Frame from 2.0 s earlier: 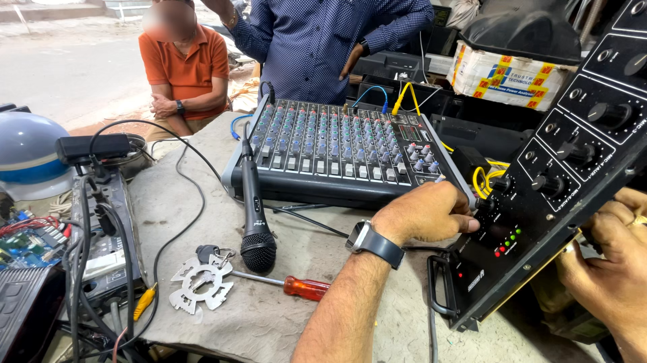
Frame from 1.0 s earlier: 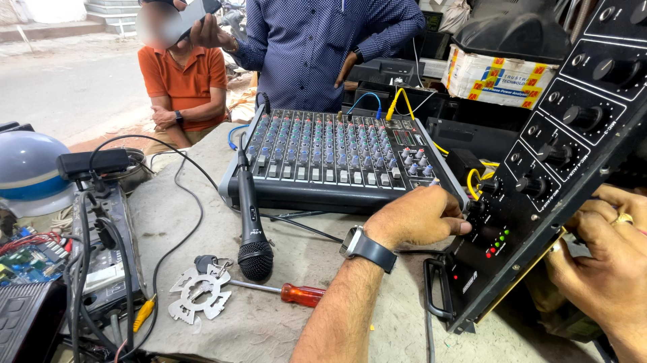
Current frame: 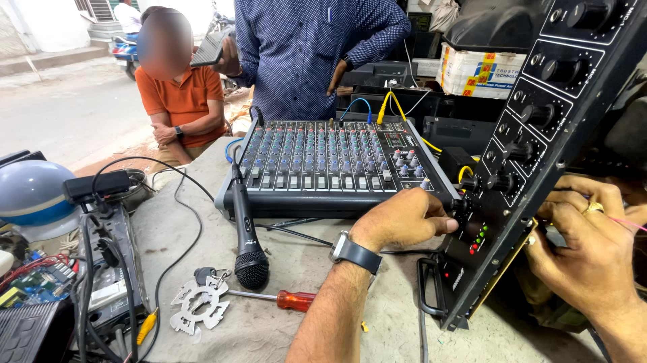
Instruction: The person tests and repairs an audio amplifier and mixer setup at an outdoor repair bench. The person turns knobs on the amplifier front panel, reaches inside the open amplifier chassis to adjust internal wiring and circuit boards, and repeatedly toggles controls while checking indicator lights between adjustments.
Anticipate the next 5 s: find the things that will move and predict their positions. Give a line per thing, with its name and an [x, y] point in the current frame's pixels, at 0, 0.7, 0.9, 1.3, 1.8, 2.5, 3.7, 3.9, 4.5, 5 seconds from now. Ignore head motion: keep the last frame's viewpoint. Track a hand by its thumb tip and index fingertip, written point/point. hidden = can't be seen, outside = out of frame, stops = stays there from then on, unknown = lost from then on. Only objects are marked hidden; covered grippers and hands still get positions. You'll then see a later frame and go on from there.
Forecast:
left hand: [454, 227]/[443, 223] [454, 225]/[439, 222] [450, 228]/[438, 224] [454, 230]/[444, 224] [448, 227]/[450, 224] [436, 224]/[439, 204] [438, 225]/[440, 211] [443, 226]/[446, 209] [455, 229]/[453, 227] [453, 232]/[441, 227]
right hand: [533, 226]/[542, 217] [528, 226]/[540, 213] [531, 228]/[538, 213] [531, 228]/[542, 215] [581, 218]/[592, 205] [588, 218]/[595, 207] [587, 220]/[594, 212] [584, 220]/[592, 210] [557, 216]/[569, 208] [522, 224]/[538, 225]

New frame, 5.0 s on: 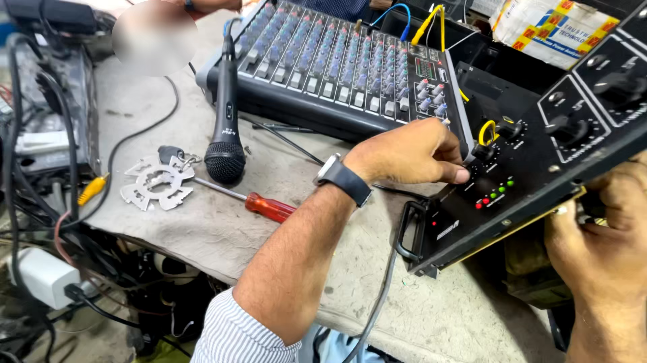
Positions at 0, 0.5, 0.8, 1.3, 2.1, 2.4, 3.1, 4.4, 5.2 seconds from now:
left hand: [464, 180]/[452, 172] [448, 184]/[443, 166] [426, 198]/[436, 175] [422, 203]/[443, 187] [424, 206]/[446, 187] [422, 207]/[445, 189] [423, 207]/[444, 189] [422, 208]/[441, 189] [425, 212]/[441, 189]
right hand: [554, 189]/[572, 195] [536, 185]/[548, 171] [534, 180]/[547, 167] [529, 185]/[538, 171] [548, 190]/[556, 186] [550, 187]/[555, 179] [559, 188]/[561, 183] [555, 185]/[560, 181] [557, 180]/[567, 177]

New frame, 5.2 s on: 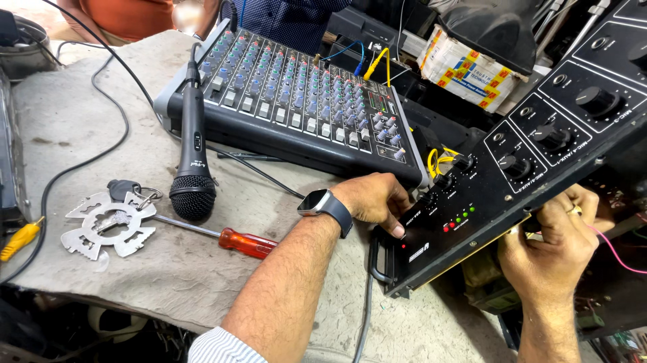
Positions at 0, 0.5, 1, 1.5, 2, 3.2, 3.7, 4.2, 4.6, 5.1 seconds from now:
left hand: [398, 237]/[409, 214] [418, 216]/[415, 191] [428, 197]/[416, 198] [424, 205]/[416, 200] [421, 207]/[420, 195] [421, 208]/[420, 195] [420, 209]/[425, 188] [436, 209]/[434, 193] stops
right hand: [507, 206]/[515, 203] [508, 206]/[516, 204] [508, 206]/[513, 208] [505, 205]/[513, 202] [507, 206]/[514, 203] [508, 205]/[513, 201] [509, 206]/[517, 200] [527, 209]/[543, 201] [549, 214]/[568, 207] [555, 216]/[574, 208]

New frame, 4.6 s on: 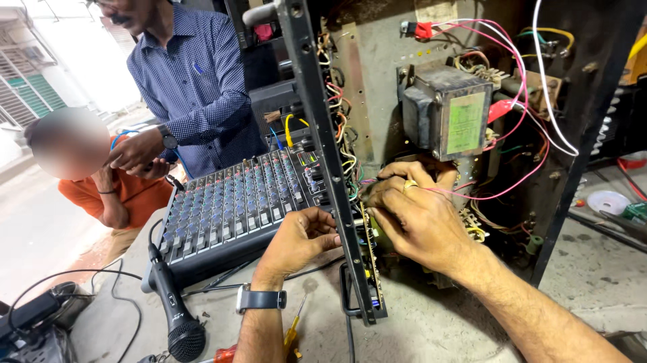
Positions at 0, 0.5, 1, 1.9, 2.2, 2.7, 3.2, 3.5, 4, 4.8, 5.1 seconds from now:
left hand: [340, 241]/[338, 229] [340, 240]/[341, 224] [340, 240]/[342, 225] [341, 241]/[339, 227] [338, 241]/[338, 228] [340, 243]/[338, 229] [339, 240]/[337, 232] [332, 239]/[332, 240] [325, 251]/[324, 238] [314, 213]/[318, 213] [310, 208]/[314, 205]

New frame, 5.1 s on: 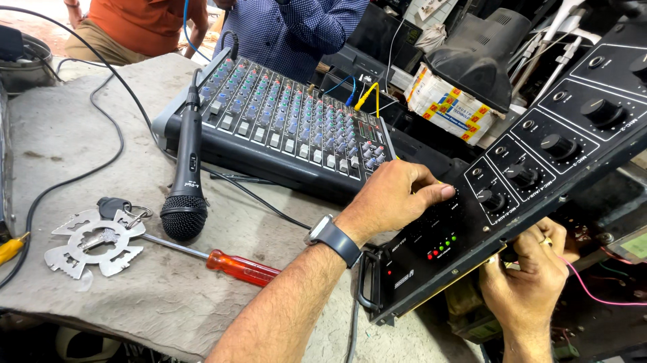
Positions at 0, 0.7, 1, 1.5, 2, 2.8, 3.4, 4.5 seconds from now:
left hand: [453, 193]/[437, 190] [455, 185]/[430, 199] [449, 187]/[421, 203] [383, 253]/[381, 232] [382, 255]/[397, 234] [400, 257]/[412, 243] [399, 252]/[407, 246] [400, 262]/[411, 260]
right hand: [486, 239]/[494, 230] [483, 237]/[491, 230] [487, 240]/[491, 229] [483, 239]/[486, 233] [489, 237]/[493, 234] [513, 242]/[524, 233] [525, 246]/[539, 237] [536, 248]/[550, 243]

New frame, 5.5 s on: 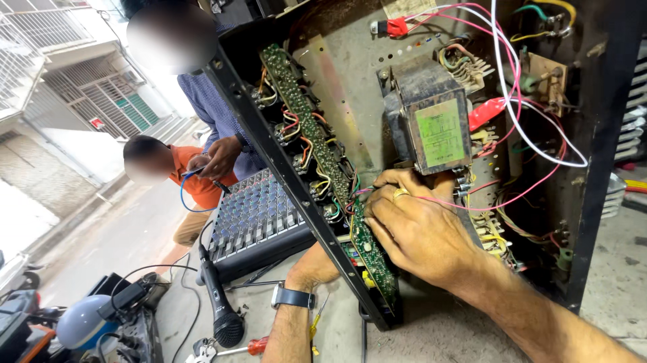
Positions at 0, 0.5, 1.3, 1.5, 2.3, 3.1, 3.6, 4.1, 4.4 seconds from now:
left hand: [363, 262]/[368, 246] [355, 270]/[357, 251] [357, 264]/[357, 243] [358, 267]/[361, 251] [358, 266]/[358, 245] [358, 269]/[358, 250] [356, 264]/[352, 255] [364, 259]/[366, 239] [363, 262]/[364, 238]
right hand: [371, 222]/[371, 210] [380, 218]/[383, 211] [388, 215]/[393, 213] [386, 217]/[391, 213] [384, 216]/[390, 211] [381, 219]/[382, 209] [372, 218]/[372, 204] [368, 222]/[369, 213] [363, 224]/[365, 216]

